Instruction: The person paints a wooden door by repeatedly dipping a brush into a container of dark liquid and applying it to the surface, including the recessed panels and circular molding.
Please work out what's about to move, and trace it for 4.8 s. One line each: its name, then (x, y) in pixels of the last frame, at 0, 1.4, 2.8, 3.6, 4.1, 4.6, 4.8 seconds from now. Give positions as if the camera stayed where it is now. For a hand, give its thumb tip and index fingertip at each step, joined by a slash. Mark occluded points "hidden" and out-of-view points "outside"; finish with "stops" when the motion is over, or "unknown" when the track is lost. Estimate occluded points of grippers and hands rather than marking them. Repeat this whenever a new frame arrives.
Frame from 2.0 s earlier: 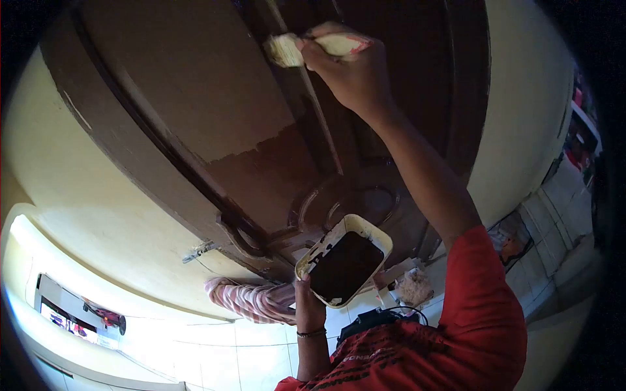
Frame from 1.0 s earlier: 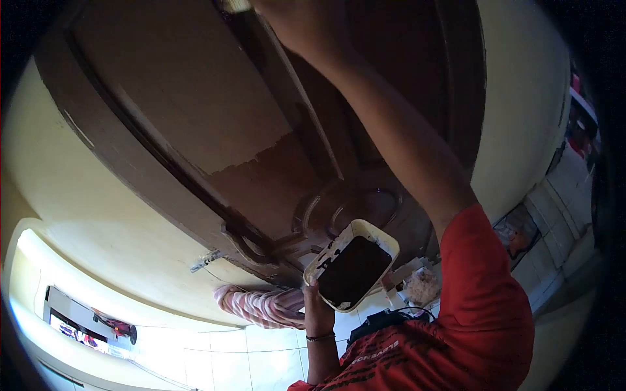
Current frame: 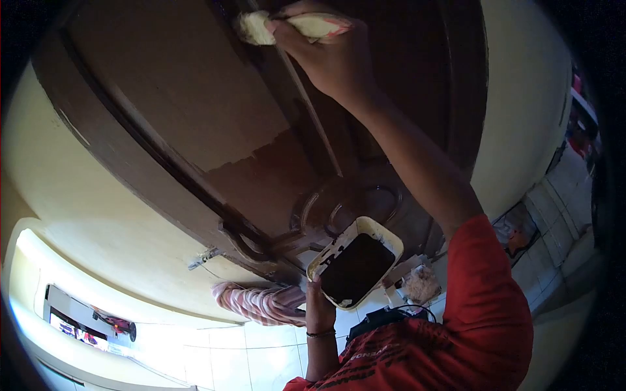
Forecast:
cream-handled paintbrush: (289, 27) (302, 79) (295, 88) (271, 45) (292, 116) (292, 117) (266, 58)
right hand: (270, 31)/(279, 25) (290, 84)/(297, 81) (279, 95)/(288, 90) (250, 47)/(249, 31) (295, 122)/(277, 111) (294, 131)/(285, 123) (272, 74)/(261, 66)

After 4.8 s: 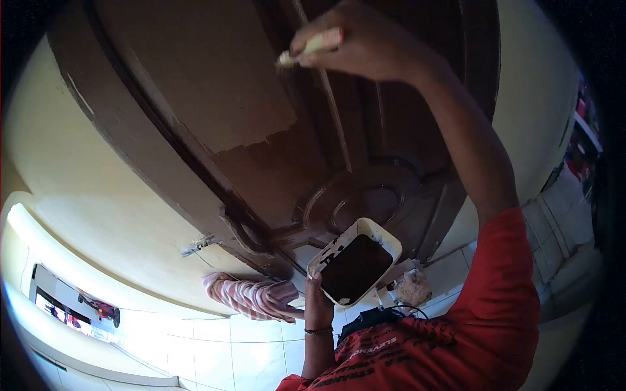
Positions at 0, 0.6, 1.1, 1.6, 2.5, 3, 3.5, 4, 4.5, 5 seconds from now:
cream-handled paintbrush: (308, 47) (294, 9) (320, 148) (296, 7) (372, 212) (386, 253) (388, 256) (374, 259) stops
cream plastic paint container: (355, 262) (356, 263) (357, 264) (352, 265) (357, 264) (357, 269) (358, 269) stops
right hand: (312, 64)/(300, 54) (274, 4)/outside (325, 160)/(319, 148) outside (370, 225)/(364, 204) (385, 262)/(385, 253) (382, 267)/(390, 257) (372, 265)/(375, 257) (371, 261)/(371, 252) (367, 265)/(368, 256)

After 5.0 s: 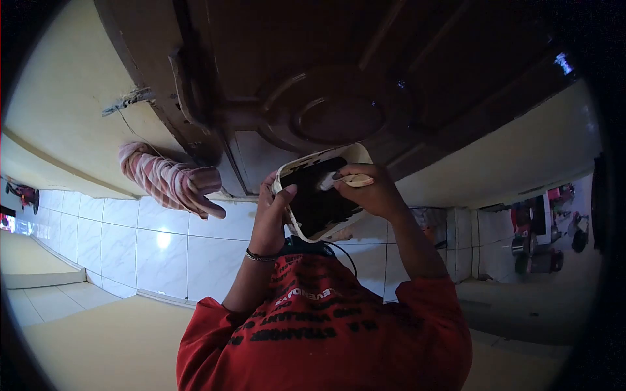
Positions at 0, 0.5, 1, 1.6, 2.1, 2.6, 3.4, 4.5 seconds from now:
cream-handled paintbrush: (342, 181) (343, 190) (364, 182) (440, 116) hidden hidden hidden hidden
cream plastic paint container: (323, 193) (323, 193) (315, 179) (342, 153) (372, 130) (361, 147) (357, 156) (359, 158)
left hand: (291, 185)/(285, 170) (290, 188)/(285, 172) (277, 181)/(272, 166) (286, 153)/(293, 134) (298, 119)/(311, 101) (296, 140)/(304, 125) (302, 147)/(308, 129) (302, 149)/(311, 132)
right hand: (336, 186)/(338, 176) (339, 201)/(339, 186) (365, 195)/(362, 180) (430, 126)/(442, 107) unknown

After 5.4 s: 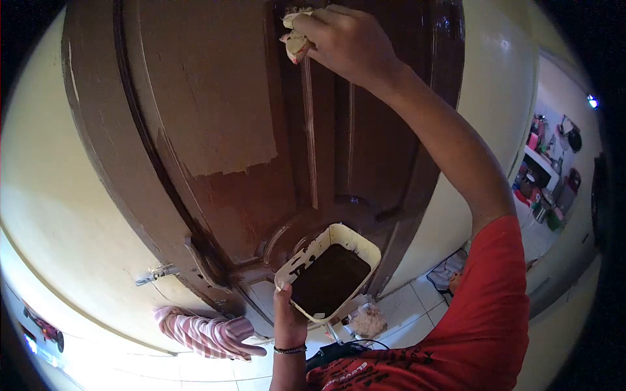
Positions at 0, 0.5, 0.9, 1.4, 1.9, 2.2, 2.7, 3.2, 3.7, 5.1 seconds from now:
cream-handled paintbrush: (296, 35) (293, 100) (303, 158) (313, 190) (321, 150) (319, 167) (318, 115) (328, 124) (322, 54) (386, 13)
right hand: (296, 42)/(294, 20) (292, 105)/(297, 91) (303, 166)/(303, 152) (315, 203)/(313, 188) (322, 172)/(316, 148) (322, 191)/(313, 168) (311, 120)/(316, 108) (317, 131)/(321, 115) (315, 55)/(317, 36) outside

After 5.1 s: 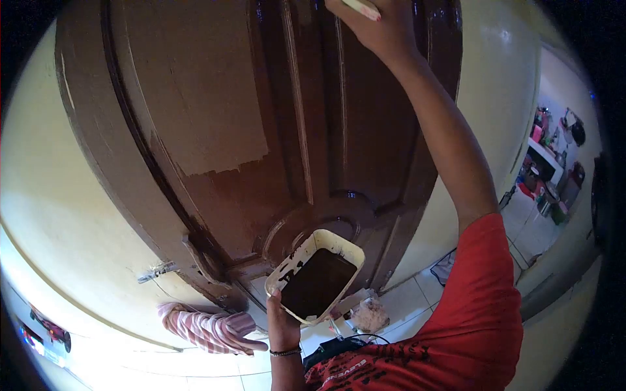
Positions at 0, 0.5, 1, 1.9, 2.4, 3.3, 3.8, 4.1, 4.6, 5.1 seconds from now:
cream-handled paintbrush: (358, 6) (341, 65) (344, 20) (290, 140) (292, 101) (107, 91) (132, 94) (144, 96) (186, 205) (115, 60)
cream plastic paint container: (316, 277) (315, 275) (315, 276) (310, 282) (308, 284) (279, 304) (258, 311) (256, 309) (265, 310) (258, 310)
left hand: (275, 290)/(288, 275) (274, 289)/(287, 275) (275, 291)/(287, 278) (267, 298)/(281, 284) (268, 300)/(281, 285) (245, 320)/(253, 304) (221, 328)/(235, 312) (222, 326)/(232, 310) (231, 327)/(239, 311) (224, 327)/(235, 312)
right hand: outside (331, 72)/(335, 60) (313, 11)/(324, 2) (288, 152)/(280, 126) (283, 106)/(288, 90) (94, 89)/(92, 75) (108, 12)/(113, 22) (130, 98)/(137, 95) (175, 201)/(182, 201) (109, 34)/(115, 48)

